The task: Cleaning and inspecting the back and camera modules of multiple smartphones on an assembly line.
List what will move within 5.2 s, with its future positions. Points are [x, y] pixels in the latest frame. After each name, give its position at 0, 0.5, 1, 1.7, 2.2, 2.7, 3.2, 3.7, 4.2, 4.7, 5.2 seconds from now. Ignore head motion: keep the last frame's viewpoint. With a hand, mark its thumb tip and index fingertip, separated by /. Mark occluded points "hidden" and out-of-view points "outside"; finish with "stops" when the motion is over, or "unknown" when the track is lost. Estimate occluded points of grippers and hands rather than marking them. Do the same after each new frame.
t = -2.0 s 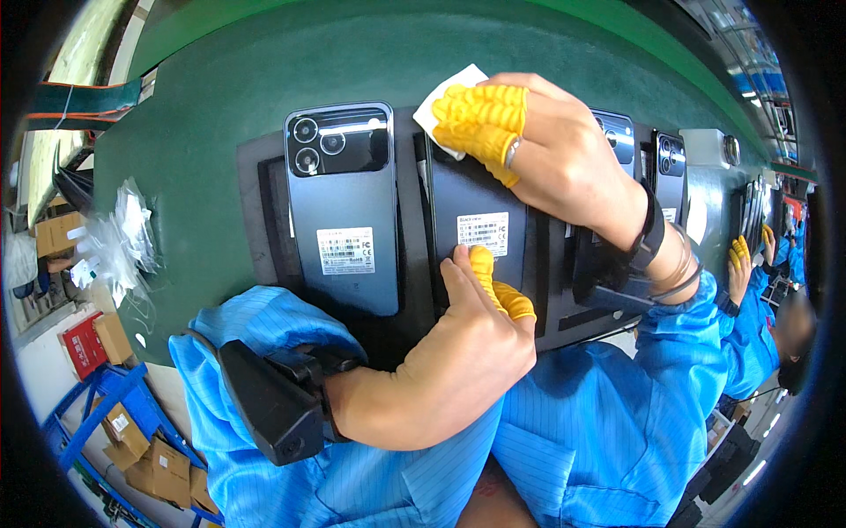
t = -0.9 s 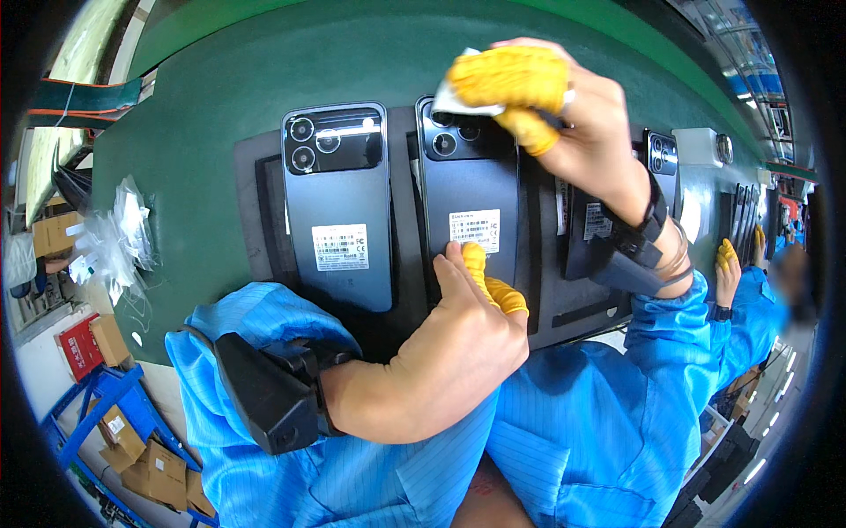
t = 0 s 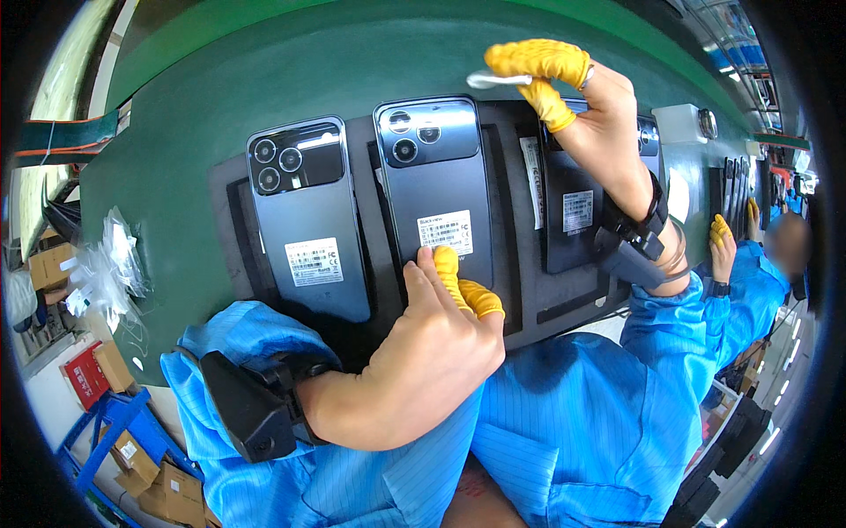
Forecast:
white cleaning wipe: [497, 81] [407, 135] [402, 115] [398, 115] [446, 99] [401, 119] [441, 124] [435, 148] [408, 143] [403, 119] [564, 134]
left hand: [449, 334]/[445, 310] [455, 334]/[448, 307] [466, 327]/[443, 306] [465, 325]/[445, 305] [453, 324]/[446, 301] [457, 327]/[450, 302] [465, 321]/[435, 300] [468, 322]/[437, 305] [464, 324]/[445, 302] [460, 320]/[437, 303] [506, 317]/[523, 282]
right hand: [514, 95]/[501, 76] [444, 181]/[428, 167] [434, 154]/[422, 142] [432, 130]/[410, 112] [474, 102]/[460, 83] [422, 182]/[430, 170] [458, 130]/[448, 114] [470, 187]/[461, 182] [447, 179]/[435, 169] [439, 153]/[425, 141] [600, 150]/[582, 124]

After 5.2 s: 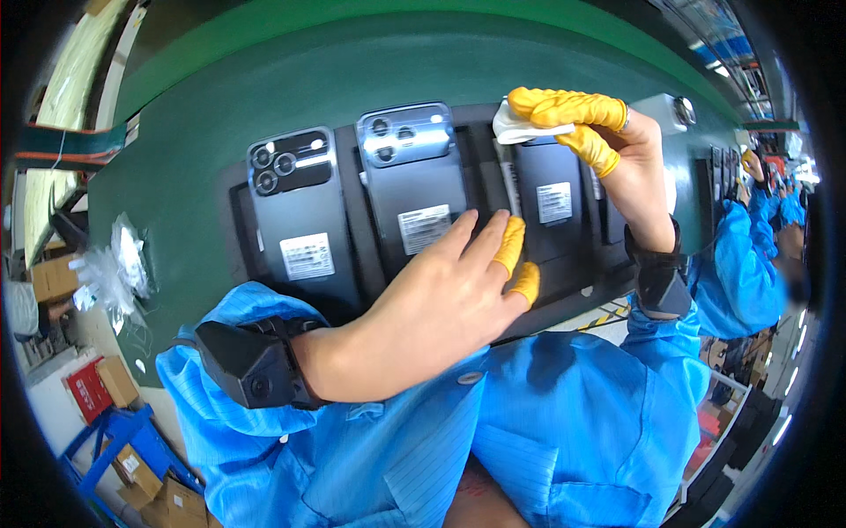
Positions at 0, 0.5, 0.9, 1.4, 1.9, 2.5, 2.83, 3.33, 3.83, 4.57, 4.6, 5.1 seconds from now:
white cleaning wipe: [524, 127] [697, 99] [684, 107] [643, 73] [437, 137] [457, 145] [425, 122] [427, 137] [426, 121] [616, 115] [615, 117] [577, 157]
left hand: [488, 307]/[502, 273] [469, 299]/[479, 278] [406, 323]/[417, 299] [448, 314]/[444, 291] [458, 309]/[455, 280] [457, 309]/[456, 277] [459, 305]/[458, 276] [458, 307]/[455, 278] [452, 308]/[449, 285] [487, 285]/[493, 259] [496, 284]/[504, 258] [530, 294]/[522, 276]
right hand: [559, 138]/[540, 116] [708, 108]/[711, 94] [690, 123]/[691, 109] [687, 85]/[656, 47] [471, 177]/[463, 170] [493, 177]/[484, 167] [463, 158]/[451, 146] [465, 167]/[456, 156] [462, 144]/[447, 134] [628, 125]/[623, 103] [628, 122]/[622, 101] [594, 172]/[590, 166]

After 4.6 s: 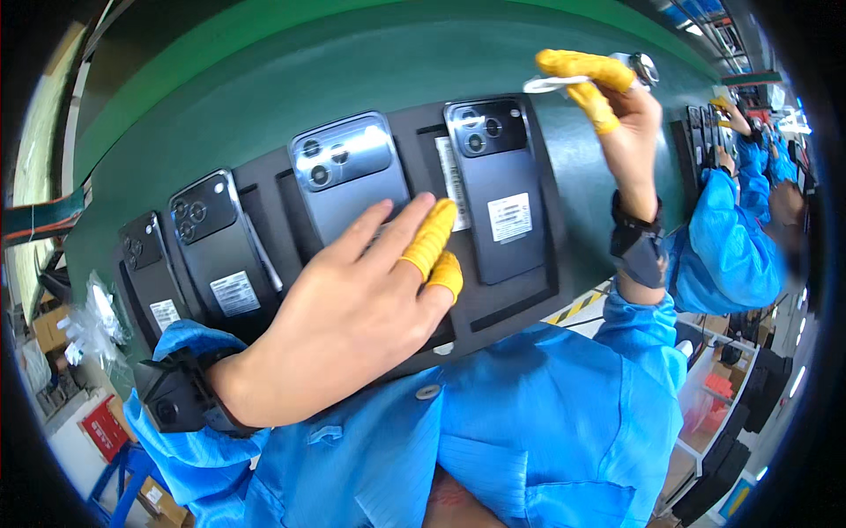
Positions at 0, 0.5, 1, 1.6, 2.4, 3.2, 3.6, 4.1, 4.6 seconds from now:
white cleaning wipe: [553, 83] [512, 137] [500, 130] [495, 141] [485, 103] [487, 130] [530, 105] [540, 56] [503, 263]
left hand: [417, 300]/[420, 271] [468, 301]/[458, 282] [473, 302]/[457, 285] [473, 306]/[461, 287] [471, 306]/[459, 287] [468, 306]/[456, 289] [457, 308]/[452, 287] unknown
right hand: [569, 87]/[558, 62] [537, 151]/[529, 145] [529, 148]/[523, 149] [523, 161]/[519, 154] [510, 104]/[506, 88] [517, 147]/[509, 145] [551, 100]/[542, 92] [583, 56]/[565, 35] [516, 252]/[495, 242]

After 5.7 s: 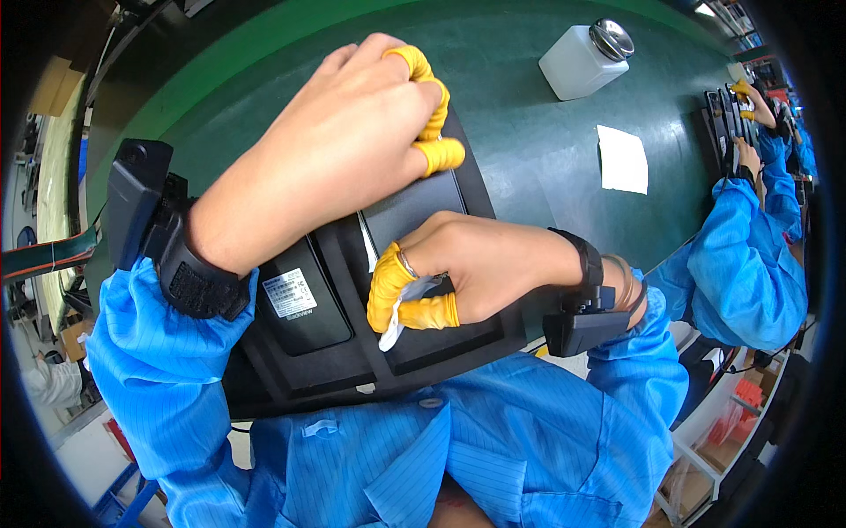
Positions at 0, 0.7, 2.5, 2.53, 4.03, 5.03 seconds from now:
white cleaning wipe: [398, 317] [387, 318] [306, 342] [305, 341] [284, 368] [231, 379]
clear plastic film: hidden [409, 137] hidden hidden [134, 220] [174, 229]
left hand: [433, 149]/[411, 117] [385, 136]/[378, 112] [269, 215]/[254, 168] [268, 213]/[253, 167] [115, 200]/[114, 175] [167, 208]/[162, 185]
right hand: [404, 325]/[382, 322] [393, 325]/[372, 323] [317, 338]/[303, 333] [316, 339]/[302, 333] [305, 359]/[280, 355] [248, 375]/[230, 370]

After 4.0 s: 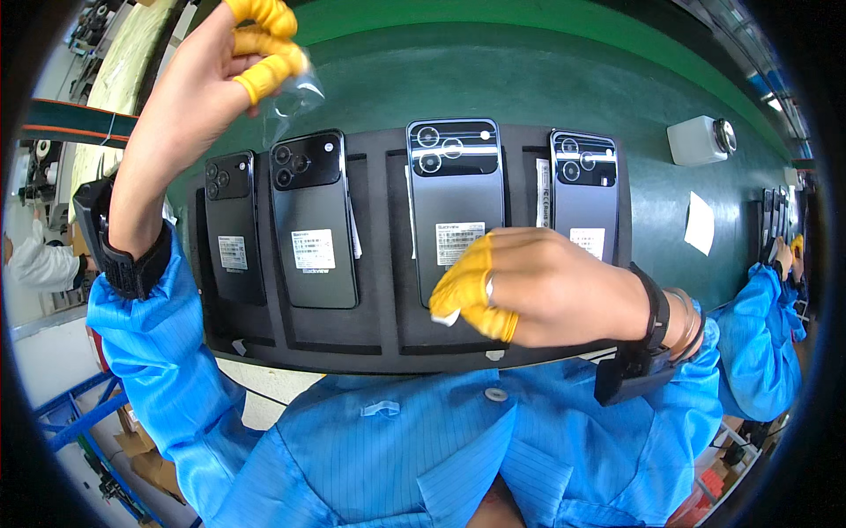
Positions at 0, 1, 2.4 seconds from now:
white cleaning wipe: [447, 317] [328, 320] [328, 321]
clear plastic film: [293, 103] [328, 135] [326, 110]
left hand: [283, 69]/[288, 43] [332, 111]/[336, 84] [324, 100]/[333, 82]
right hand: [473, 311]/[451, 302] [354, 320]/[333, 309] [354, 318]/[330, 307]

